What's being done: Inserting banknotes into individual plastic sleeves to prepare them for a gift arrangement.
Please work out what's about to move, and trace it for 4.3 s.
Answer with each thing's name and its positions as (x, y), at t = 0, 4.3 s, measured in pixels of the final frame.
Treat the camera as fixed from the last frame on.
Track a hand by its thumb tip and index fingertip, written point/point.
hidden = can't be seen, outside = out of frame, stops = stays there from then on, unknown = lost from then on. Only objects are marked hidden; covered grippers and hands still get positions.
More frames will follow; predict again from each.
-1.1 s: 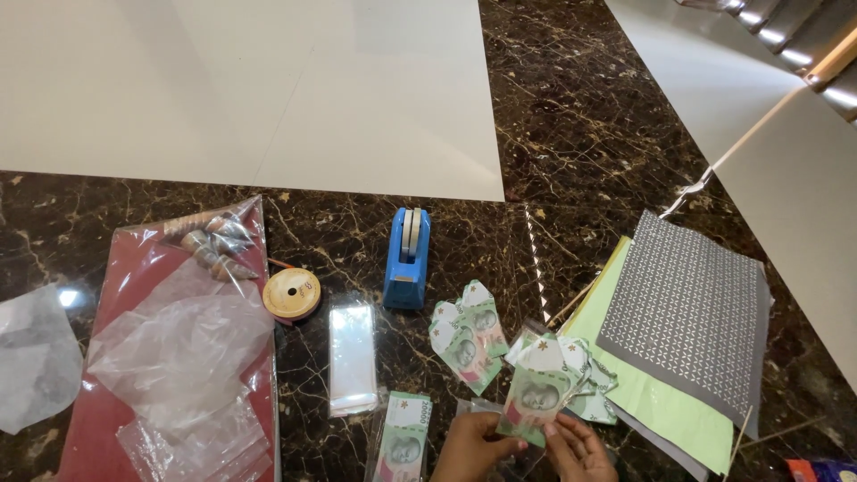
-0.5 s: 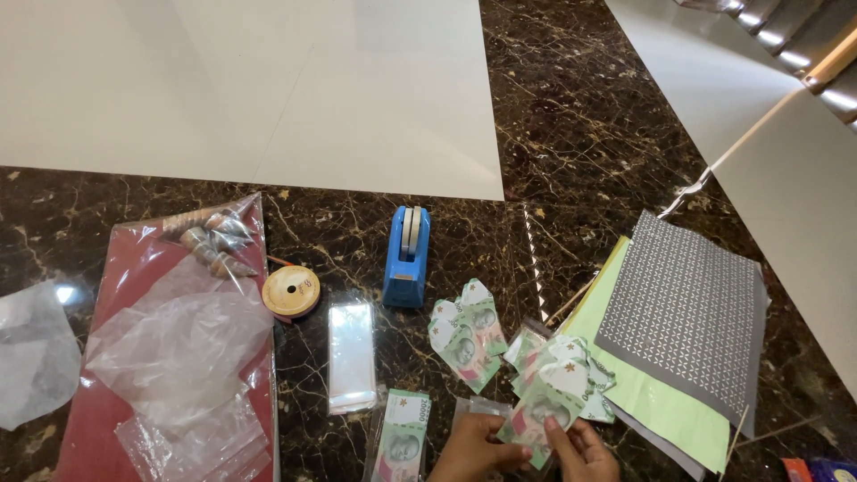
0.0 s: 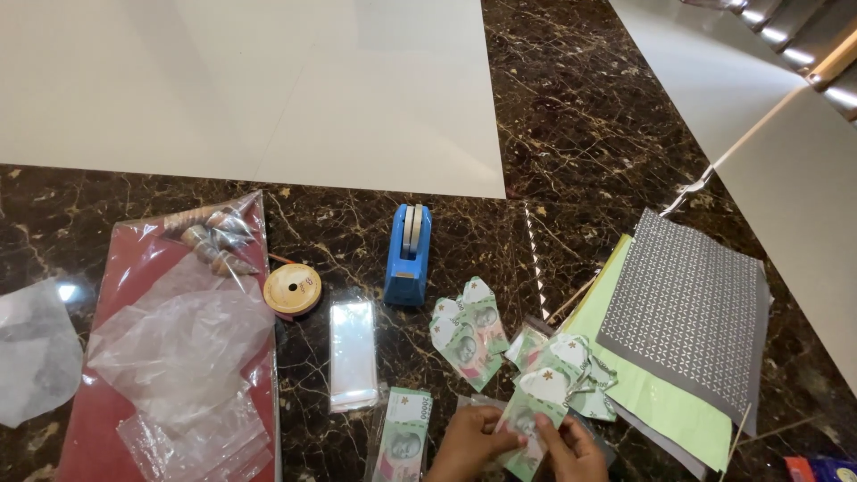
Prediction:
green banknote in clear sleeve: (532, 419) (540, 372)
left hand: (527, 437)/(526, 429) (400, 424)/(395, 423)
right hand: (536, 415)/(536, 424) (817, 455)/(819, 456)

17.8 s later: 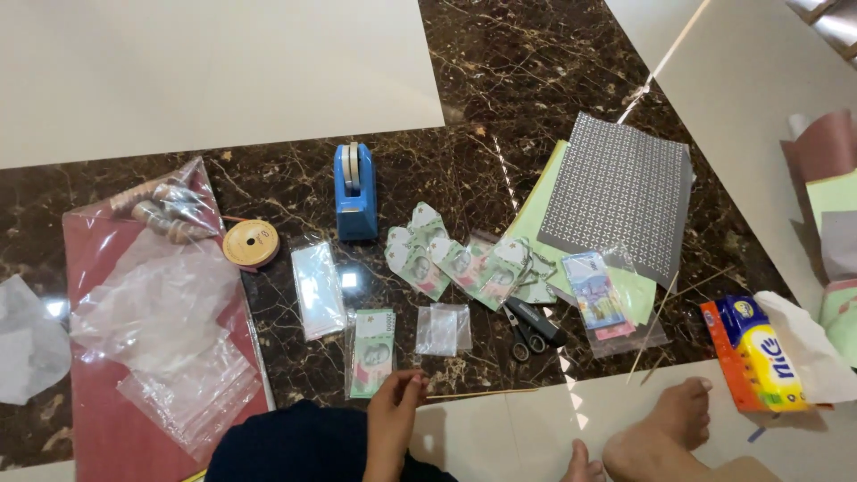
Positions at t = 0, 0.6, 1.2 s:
right hand: (656, 439)/(666, 439) (702, 378)/(687, 389) (701, 372)/(698, 387)

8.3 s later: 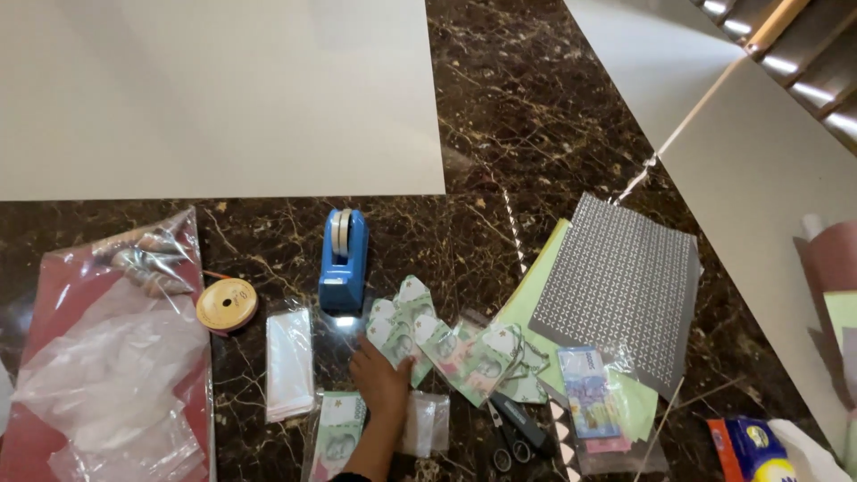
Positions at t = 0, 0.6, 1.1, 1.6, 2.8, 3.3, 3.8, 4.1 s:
green banknote with folded tip: (396, 340) (396, 358) (389, 396) (415, 452) outside (563, 480) (563, 480) outside
left hand: (411, 358)/(357, 339) (405, 402)/(374, 351) (383, 406)/(346, 363) (406, 458)/(394, 471) outside outside outside outside

